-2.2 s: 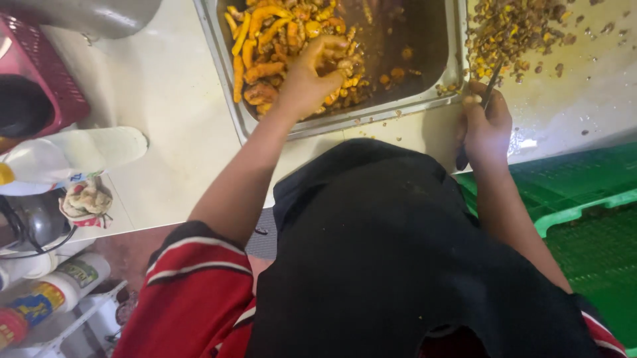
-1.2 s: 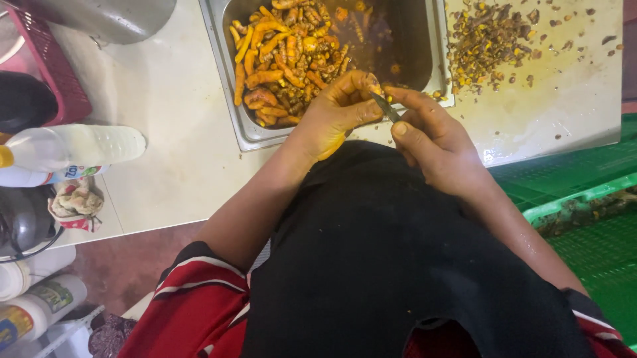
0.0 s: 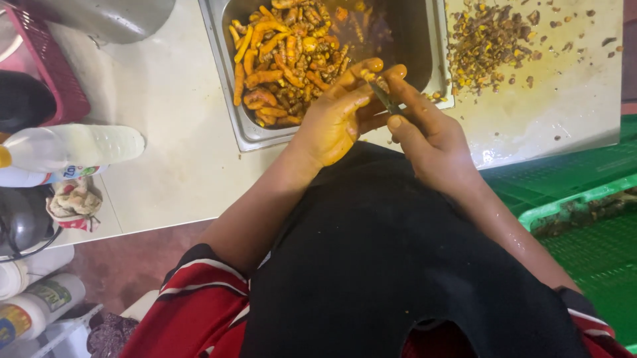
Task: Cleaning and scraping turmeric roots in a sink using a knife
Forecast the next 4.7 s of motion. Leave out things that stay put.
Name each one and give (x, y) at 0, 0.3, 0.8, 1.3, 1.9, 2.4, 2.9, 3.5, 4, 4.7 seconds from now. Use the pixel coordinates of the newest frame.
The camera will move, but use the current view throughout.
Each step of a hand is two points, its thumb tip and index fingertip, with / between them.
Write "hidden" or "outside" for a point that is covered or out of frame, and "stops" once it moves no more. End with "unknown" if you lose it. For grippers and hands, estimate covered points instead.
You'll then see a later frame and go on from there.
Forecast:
small black-handled knife: (392, 107) (392, 109) (395, 104) (469, 94) (397, 110) (447, 124) (412, 96) (389, 114) (442, 113) (456, 99)
small knobby turmeric root: (369, 78) (370, 77) (370, 77) (361, 75) (378, 93) (378, 83) (375, 82) (373, 96) (361, 90) hidden
left hand: (372, 89)/(378, 66) (372, 90)/(378, 68) (375, 95)/(381, 71) (361, 84)/(370, 57) (384, 100)/(393, 71) (373, 92)/(379, 64) (369, 89)/(380, 74) (369, 102)/(376, 95) (364, 91)/(368, 81) (315, 53)/(325, 52)
right hand: (394, 122)/(393, 80) (393, 124)/(393, 83) (397, 118)/(396, 82) (465, 87)/(489, 33) (399, 126)/(395, 84) (441, 95)/(452, 53) (414, 111)/(416, 64) (385, 123)/(380, 92) (433, 105)/(444, 60) (456, 97)/(461, 76)

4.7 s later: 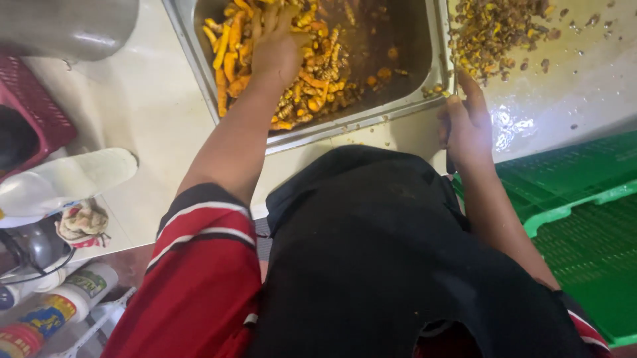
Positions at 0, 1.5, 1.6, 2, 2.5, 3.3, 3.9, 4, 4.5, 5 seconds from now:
small black-handled knife: (454, 99) (384, 153) (384, 151) (420, 127) (468, 112) (475, 99) (477, 95) (477, 95) (474, 100) (471, 107)
short turmeric piece: hidden (346, 131) (346, 130) (345, 113) hidden hidden hidden hidden hidden hidden
left hand: (298, 48)/(309, 46) (364, 145)/(355, 117) (361, 146)/(353, 116) (354, 123)/(345, 97) (279, 14)/outside (300, 44)/(298, 32) (291, 44)/(292, 42) (286, 32)/(282, 29) (280, 44)/(270, 77) (319, 84)/(317, 85)
right hand: (453, 99)/(461, 71) (384, 173)/(381, 123) (385, 171)/(381, 124) (410, 119)/(409, 74) (473, 96)/(481, 74) (463, 95)/(460, 85) (462, 96)/(458, 87) (462, 96)/(456, 86) (459, 103)/(453, 93) (456, 101)/(451, 92)

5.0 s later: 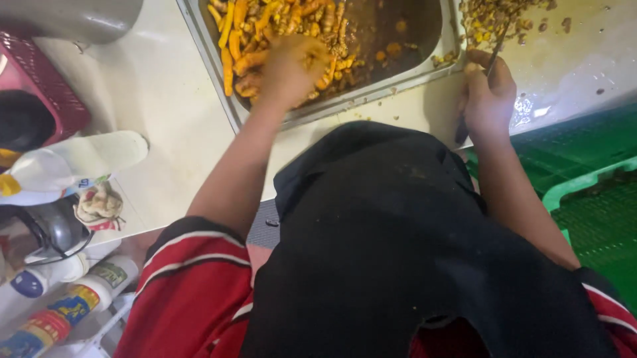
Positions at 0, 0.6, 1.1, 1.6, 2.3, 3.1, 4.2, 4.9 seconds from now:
left hand: (328, 56)/(326, 58) (298, 60)/(298, 30) (356, 78)/(362, 60) (276, 14)/outside (355, 79)/(344, 84) (373, 58)/(373, 54) (247, 56)/(249, 24) (325, 25)/(323, 13)
right hand: (473, 66)/(467, 57) (478, 65)/(472, 55) (475, 67)/(471, 57) (478, 68)/(476, 58) (475, 68)/(474, 59) (476, 80)/(473, 70) (472, 73)/(469, 61) (473, 68)/(469, 58)

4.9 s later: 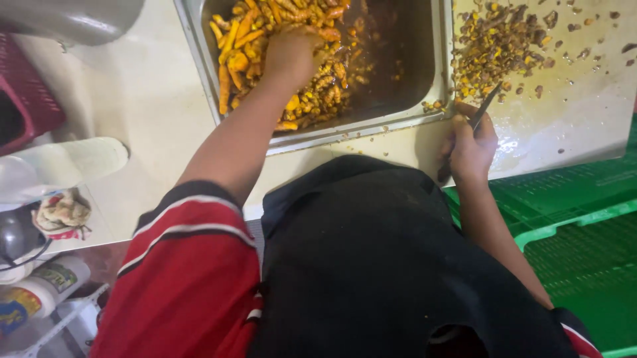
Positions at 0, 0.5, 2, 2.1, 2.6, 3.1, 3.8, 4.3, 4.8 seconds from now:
small black-handled knife: (476, 117) (440, 131) (411, 133) (413, 131) (438, 128) (414, 135) (377, 146) (441, 139) (384, 163)
ridged turmeric root: hidden (374, 103) (392, 150) (394, 150) (355, 137) (354, 154) (365, 147) (366, 160) (360, 158)
left hand: (325, 56)/(323, 43) (354, 107)/(363, 108) (385, 162)/(390, 138) (386, 163)/(390, 137) (363, 159)/(368, 133) (340, 157)/(362, 156) (365, 156)/(379, 150) (370, 171)/(376, 156) (369, 165)/(366, 146)
right hand: (459, 118)/(456, 108) (403, 139)/(408, 108) (402, 136)/(407, 142) (403, 139)/(409, 142) (425, 126)/(420, 119) (459, 109)/(469, 72) (383, 159)/(376, 131) (441, 135)/(465, 78) (387, 173)/(378, 140)

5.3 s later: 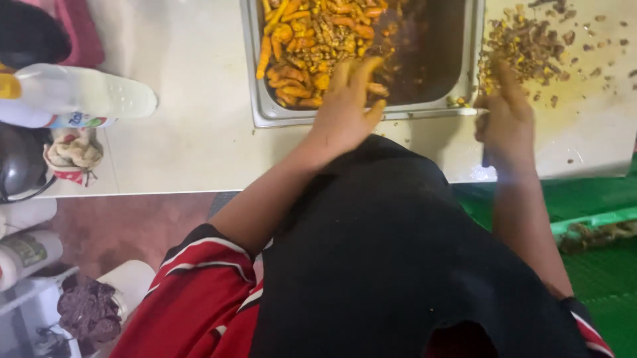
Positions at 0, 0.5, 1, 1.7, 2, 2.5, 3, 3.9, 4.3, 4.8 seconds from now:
small black-handled knife: (489, 114) (481, 109) (482, 108) (434, 118) (428, 136) (427, 124) (504, 113) (417, 111) (464, 104) (484, 123)
thick orange turmeric root: hidden hidden (292, 28) (398, 99) (410, 108) (397, 108) (389, 95) (389, 93) (396, 107) hidden
left hand: (382, 105)/(381, 58) (301, 54)/(281, 54) (274, 33)/(273, 22) (395, 102)/(400, 101) (408, 120)/(416, 103) (408, 126)/(407, 100) (396, 105)/(383, 89) (401, 104)/(397, 86) (407, 118)/(399, 105) (318, 26)/(311, 0)
right hand: (493, 99)/(500, 58) (476, 109)/(477, 93) (477, 109)/(482, 91) (433, 135)/(430, 81) (430, 152)/(429, 100) (429, 143)/(426, 102) (511, 83)/(521, 51) (422, 127)/(417, 89) (457, 104)/(478, 62) (485, 108)/(504, 89)

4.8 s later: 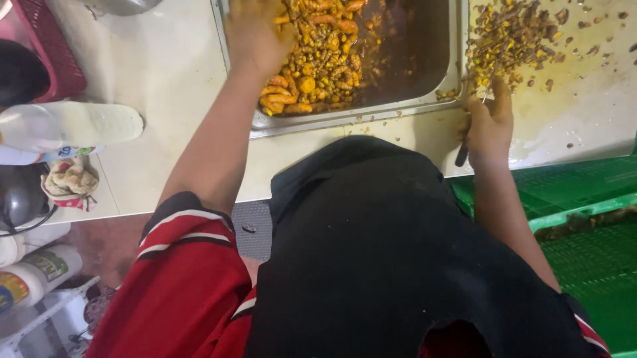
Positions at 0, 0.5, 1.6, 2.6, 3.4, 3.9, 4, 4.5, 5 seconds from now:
small black-handled knife: (476, 114) (486, 100) (421, 91) (485, 102) (510, 85) (510, 87) (511, 86) (507, 86) (505, 85)
left hand: (293, 29)/(283, 2) (289, 25)/(283, 14) (361, 70)/(385, 52) (316, 65)/(315, 48) (318, 69)/(317, 61) (317, 53)/(327, 28) (311, 52)/(336, 28) (318, 44)/(326, 30) (333, 49)/(339, 32)
right hand: (475, 100)/(495, 76) (475, 100)/(476, 80) (413, 99)/(419, 51) (495, 85)/(510, 68) (504, 83)/(501, 73) (500, 86)/(496, 80) (499, 86)/(497, 79) (497, 90)/(495, 82) (496, 83)/(494, 72)

